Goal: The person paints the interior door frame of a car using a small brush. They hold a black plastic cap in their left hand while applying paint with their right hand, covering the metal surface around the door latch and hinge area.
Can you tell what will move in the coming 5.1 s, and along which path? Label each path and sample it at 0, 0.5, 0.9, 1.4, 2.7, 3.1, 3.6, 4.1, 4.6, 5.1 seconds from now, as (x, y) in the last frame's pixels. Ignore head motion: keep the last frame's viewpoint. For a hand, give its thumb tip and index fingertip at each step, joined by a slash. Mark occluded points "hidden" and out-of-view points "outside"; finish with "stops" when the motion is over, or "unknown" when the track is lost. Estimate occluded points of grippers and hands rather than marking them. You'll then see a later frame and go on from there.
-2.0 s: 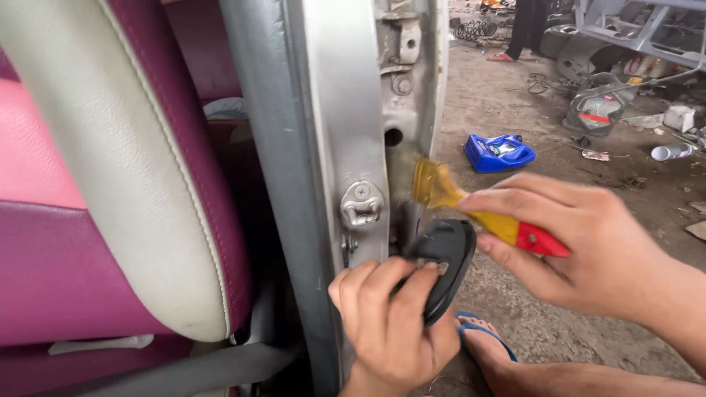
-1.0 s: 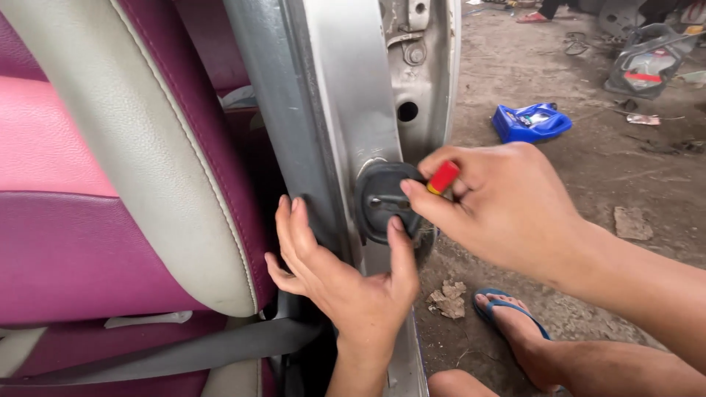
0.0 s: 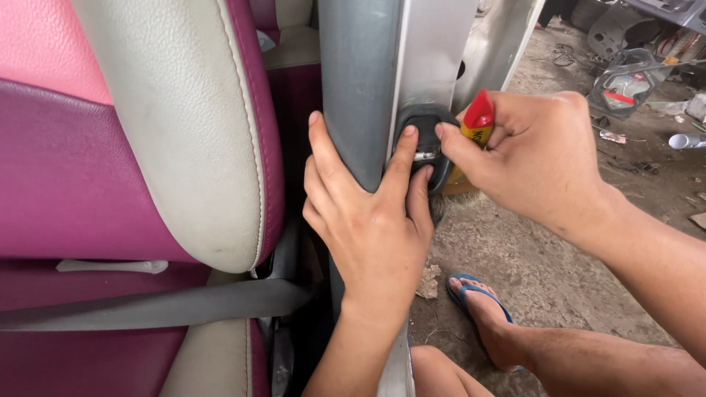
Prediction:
yellow paintbrush with red handle tip: (474, 130) (480, 131) (479, 136) (476, 194) (426, 229) (528, 214) (523, 215) (464, 230) (452, 249) (459, 241)
black plastic cap: (426, 149) (428, 144) (425, 146) (420, 141) (424, 146) (423, 144) (425, 144) (423, 140) stops
left hand: (421, 164)/(410, 127) (418, 170)/(403, 147) (399, 177)/(400, 155) (396, 160)/(392, 157) (402, 187)/(403, 151) (400, 189)/(399, 150) (392, 189)/(402, 150) (386, 196)/(407, 149) (390, 195)/(406, 145) (399, 198)/(406, 144)
right hand: (447, 125)/(486, 148) (453, 123)/(489, 147) (453, 130)/(486, 141) (449, 180)/(470, 190) (426, 237)/(412, 192) (483, 210)/(476, 197) (479, 211)/(473, 197) (424, 207)/(404, 182) (416, 187)/(403, 173) (409, 184)/(403, 176)

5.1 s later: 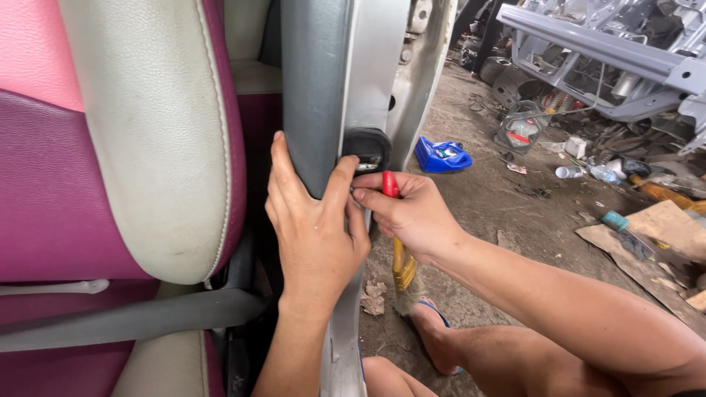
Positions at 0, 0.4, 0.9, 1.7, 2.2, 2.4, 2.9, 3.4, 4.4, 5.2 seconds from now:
yellow paintbrush with red handle tip: (398, 243) (405, 243) (412, 257) (432, 171) (478, 109) (508, 56) outside outside outside outside
left hand: (348, 204)/(353, 158) (346, 202)/(353, 159) (358, 200)/(352, 159) (345, 197)/(344, 170) (382, 193)/(354, 163) (432, 155)/(377, 108) (422, 140)/(356, 104) (373, 152)/(265, 107) (311, 170)/(262, 138) (383, 136)/(384, 125)
right hand: (356, 196)/(350, 189) (354, 193)/(350, 191) (368, 201)/(363, 193) (446, 181)/(444, 177) (483, 127)/(468, 116) (511, 85)/(496, 69) outside outside outside outside

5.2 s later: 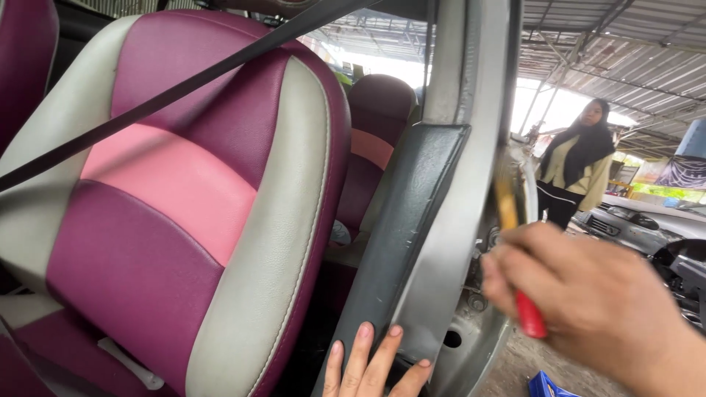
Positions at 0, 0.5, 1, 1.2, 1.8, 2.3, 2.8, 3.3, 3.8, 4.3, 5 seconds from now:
yellow paintbrush with red handle tip: (511, 232) (505, 227) (502, 254) (492, 271) (499, 264) (499, 242) (554, 212) (540, 209) (555, 238) (563, 236) (570, 230)
left hand: (424, 366)/(427, 357) (424, 373)/(426, 368) (427, 373)/(422, 379) (424, 378)/(426, 380) (424, 382)/(427, 380) (432, 384)/(430, 384) (430, 378)/(430, 386) (427, 378)/(428, 386) (425, 378)/(429, 382) (425, 382)/(425, 381) (426, 378)/(433, 387)
right hand: (486, 276)/(508, 268) (460, 279)/(484, 263) (458, 285)/(490, 282) (454, 288)/(488, 297) (454, 290)/(490, 302) (459, 279)/(489, 288) (519, 195)/(539, 234) (520, 176)/(509, 224) (537, 218)/(526, 248) (538, 225)/(564, 267) (537, 203)/(526, 233)

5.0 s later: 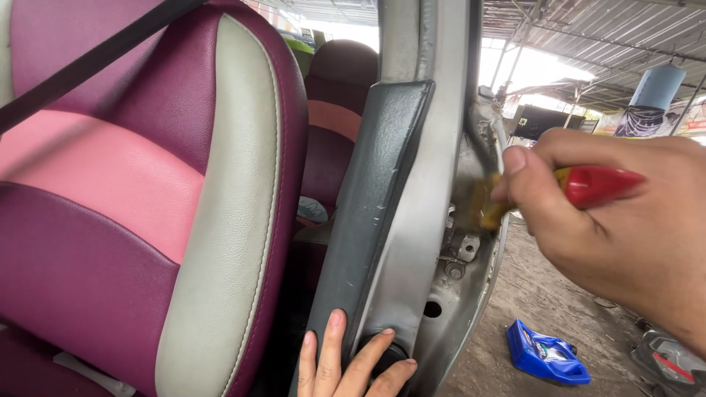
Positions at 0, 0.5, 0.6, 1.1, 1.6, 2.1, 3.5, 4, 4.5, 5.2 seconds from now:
yellow paintbrush with red handle tip: (541, 193) (508, 227) (494, 207) (509, 201) (497, 257) (483, 335) (447, 328) (496, 304) (504, 299) (557, 341)
left hand: (404, 356)/(412, 363) (401, 355)/(413, 364) (398, 355)/(413, 364) (398, 361)/(412, 365) (397, 358)/(411, 366) (404, 364)/(412, 365) (409, 363)/(397, 366) (401, 369)/(403, 362) (393, 358)/(399, 350) outside/(380, 325)
right hand: (505, 166)/(495, 199) (468, 194)/(499, 239) (462, 199)/(488, 237) (466, 181)/(489, 223) (448, 233)/(491, 279) (436, 321)/(471, 357) (405, 371)/(437, 375) (457, 317)/(490, 332) (466, 319)/(500, 336) (525, 325)/(541, 358)

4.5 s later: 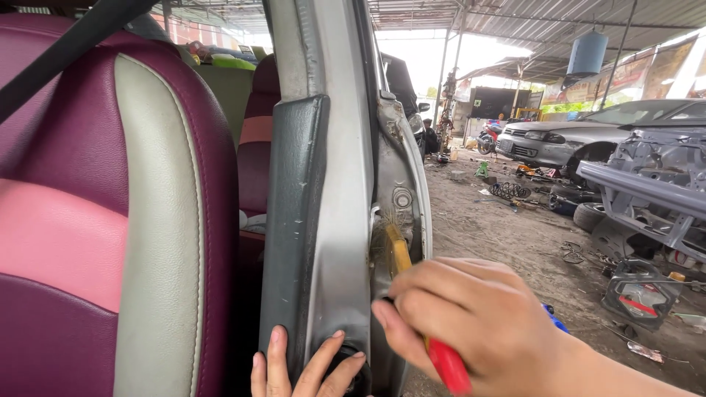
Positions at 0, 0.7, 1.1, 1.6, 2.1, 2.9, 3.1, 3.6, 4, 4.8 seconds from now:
yellow paintbrush with red handle tip: (410, 285) (454, 313) (445, 282) (382, 301) (376, 312) (374, 321) (379, 314) (385, 314) (383, 298) (381, 316)
left hand: (352, 358)/(357, 349) (378, 393)/(334, 328) (329, 344)/(338, 326) (329, 353)/(341, 330) (342, 353)/(344, 338) (316, 358)/(321, 334) (331, 336)/(351, 343) (323, 329)/(345, 353) (359, 355)/(353, 343) (342, 341)/(355, 352)
right hand: (378, 309)/(412, 318) (423, 305)/(446, 331) (410, 266)/(452, 295) (340, 319)/(383, 338) (317, 331)/(372, 352) (305, 351)/(349, 358) (315, 339)/(363, 353) (331, 341)/(371, 352) (323, 316)/(368, 337) (320, 328)/(364, 350)

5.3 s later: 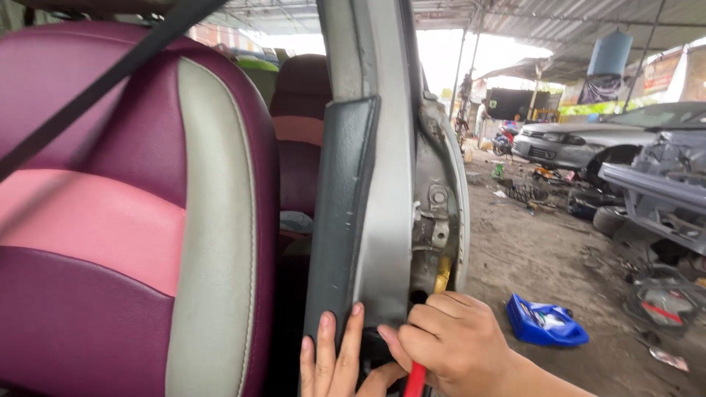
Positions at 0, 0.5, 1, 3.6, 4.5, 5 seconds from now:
yellow paintbrush with red handle tip: (432, 309) (447, 328) (480, 330) (485, 316) (473, 347) (463, 335)
left hand: (399, 349)/(400, 362) (398, 342)/(395, 347) (397, 344)/(391, 339) (407, 356)/(399, 340) (420, 375)/(409, 323) (408, 371)/(402, 323)
right hand: (384, 324)/(425, 344) (415, 362)/(438, 371) (475, 346)/(455, 326) (476, 331)/(471, 326) (448, 361)/(451, 355) (422, 359)/(452, 338)

